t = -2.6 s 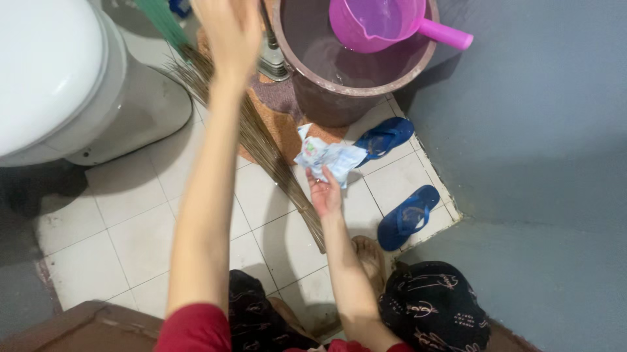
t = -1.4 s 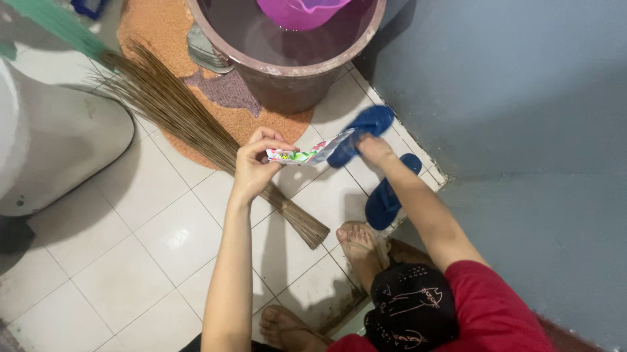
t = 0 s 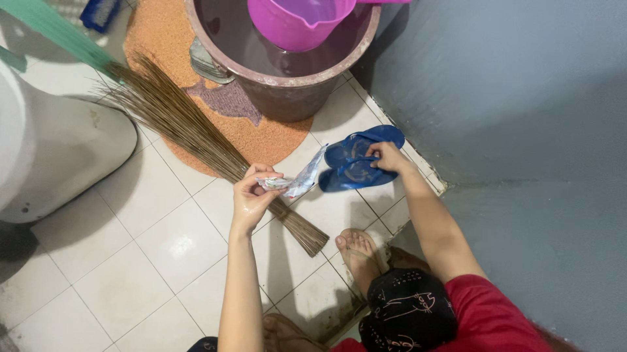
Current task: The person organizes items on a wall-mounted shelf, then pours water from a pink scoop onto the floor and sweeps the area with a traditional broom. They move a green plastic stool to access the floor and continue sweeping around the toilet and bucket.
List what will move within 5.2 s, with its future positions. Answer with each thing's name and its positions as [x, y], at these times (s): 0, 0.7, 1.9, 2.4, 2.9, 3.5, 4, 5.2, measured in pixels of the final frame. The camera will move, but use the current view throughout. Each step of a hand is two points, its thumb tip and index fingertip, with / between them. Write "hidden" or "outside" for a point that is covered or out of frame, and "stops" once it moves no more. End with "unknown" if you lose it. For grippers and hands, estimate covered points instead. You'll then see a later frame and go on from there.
white and blue plastic sachet: [299, 179] [292, 185] [376, 149] [416, 141] [422, 163] [341, 167] [205, 248] [67, 314]
blue flip-flop: [363, 145] [374, 145] [364, 97] stops
blue flip-flop: [357, 176] [375, 182] [382, 123] stops
left hand: [282, 191]/[281, 176] [282, 200]/[280, 185] [363, 142]/[369, 132] [356, 155]/[342, 140] [254, 161]/[251, 148] [186, 244]/[180, 225] [142, 262]/[130, 247] [90, 283]/[40, 265]
right hand: [374, 167]/[369, 156] [393, 159]/[392, 148] [410, 87]/[384, 117] [416, 146]/[420, 133] [428, 167]/[430, 151] [359, 166]/[342, 158] [227, 226]/[219, 220] [289, 218]/[302, 186]

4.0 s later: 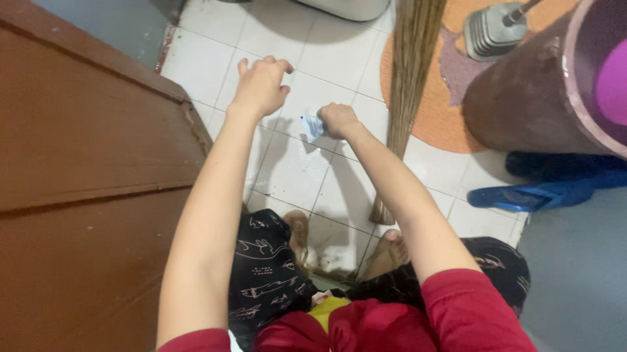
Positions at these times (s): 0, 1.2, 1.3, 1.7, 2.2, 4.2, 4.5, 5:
white and blue plastic sachet: [312, 126] [256, 65] [231, 64] [204, 62] [184, 65] outside stops
brown stick broom: [407, 93] [407, 93] [371, 118] [420, 127] [326, 193] [245, 118] [242, 139] [283, 91]
left hand: [285, 89]/[289, 71] [245, 66]/[244, 21] [229, 68]/[222, 23] [206, 60]/[200, 25] [180, 56]/[185, 44] unknown
right hand: [326, 130]/[326, 121] [363, 171]/[397, 161] [363, 184]/[390, 173] [436, 177]/[460, 157] [420, 219]/[418, 193] [301, 123]/[267, 117] [314, 140]/[283, 133] [329, 116]/[309, 107]

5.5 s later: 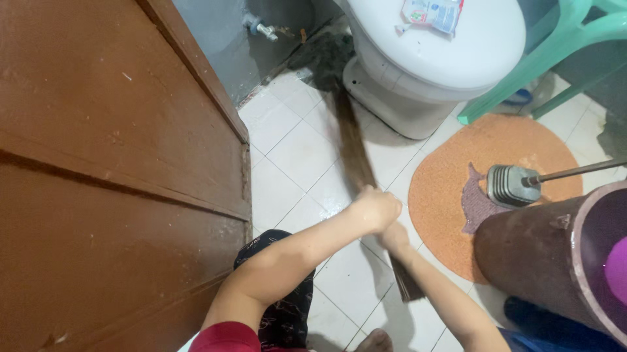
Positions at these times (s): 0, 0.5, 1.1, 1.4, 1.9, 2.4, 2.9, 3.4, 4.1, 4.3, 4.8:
brown stick broom: [364, 181] [352, 187] [330, 188] [401, 78] [388, 92] [451, 4] outside outside [183, 110] [181, 98] [98, 149]
left hand: [385, 218]/[386, 213] [390, 206]/[400, 187] unknown
right hand: [385, 231]/[378, 218] [373, 232]/[369, 223] [374, 243]/[352, 259] [387, 105]/[385, 133] [427, 130]/[411, 128] [537, 11]/[508, 65] outside outside [242, 108]/[236, 114] [221, 105]/[225, 120] [131, 139]/[145, 157]

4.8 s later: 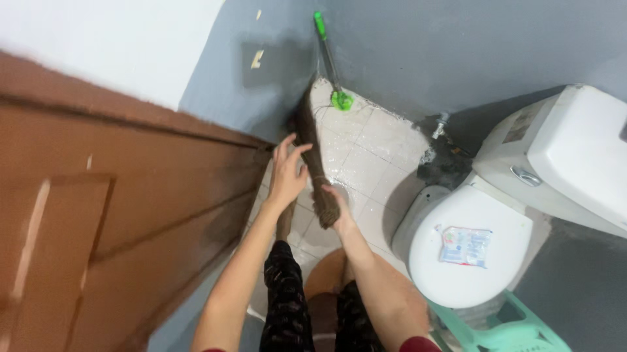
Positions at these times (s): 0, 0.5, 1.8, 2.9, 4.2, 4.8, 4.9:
brown stick broom: [315, 166] [311, 147] [321, 161] [326, 153] [369, 120] [362, 159] [398, 168]
green long-handled brush: [330, 64] [341, 47] [286, 141] [283, 146] [292, 144] [292, 89] [295, 80]
left hand: [302, 168]/[308, 148] [323, 46]/[321, 26] [277, 154]/[288, 143] [281, 154]/[289, 147] [291, 142]/[307, 133] [302, 63]/[309, 53] [297, 53]/[305, 39]
right hand: [323, 189]/[319, 183] [316, 171]/[317, 163] [333, 198]/[335, 188] [331, 197]/[338, 187] [369, 138]/[373, 128] [364, 205]/[375, 199] [373, 201]/[391, 192]

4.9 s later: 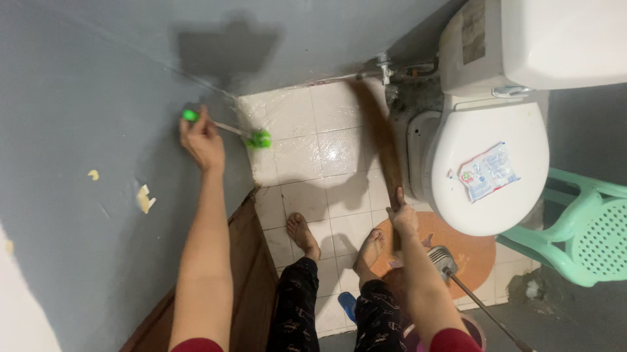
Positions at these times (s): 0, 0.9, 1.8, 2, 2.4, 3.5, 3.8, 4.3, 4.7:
brown stick broom: [387, 156] [379, 217] [365, 208] [333, 224] [333, 207] [355, 261] outside [317, 335] outside
brown wooden door: [240, 284] [240, 284] [240, 284] [240, 284] outside outside stops
green long-handled brush: [229, 129] [255, 72] stops
left hand: [207, 127]/[205, 108] [284, 220]/[276, 201] [283, 304]/[279, 292] [281, 325]/[276, 313] outside outside outside outside outside
right hand: [382, 207]/[394, 185] [373, 250]/[380, 244] [357, 240]/[368, 215] [362, 262]/[355, 234] [356, 246]/[343, 218] [387, 299]/[376, 260] outside outside/[342, 333] outside

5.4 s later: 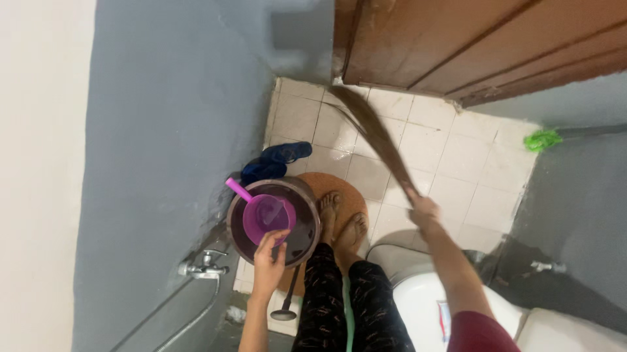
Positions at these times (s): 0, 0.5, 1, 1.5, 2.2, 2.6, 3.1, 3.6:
brown stick broom: [387, 154] [381, 188] [563, 307] [597, 335] outside outside outside outside
left hand: [283, 246]/[286, 233] [324, 245]/[328, 233] [422, 271]/[435, 259] [599, 296]/[626, 295] outside outside outside outside
right hand: [410, 214]/[404, 184] [378, 247]/[392, 215] outside/[559, 325] outside/[568, 347] outside outside outside outside

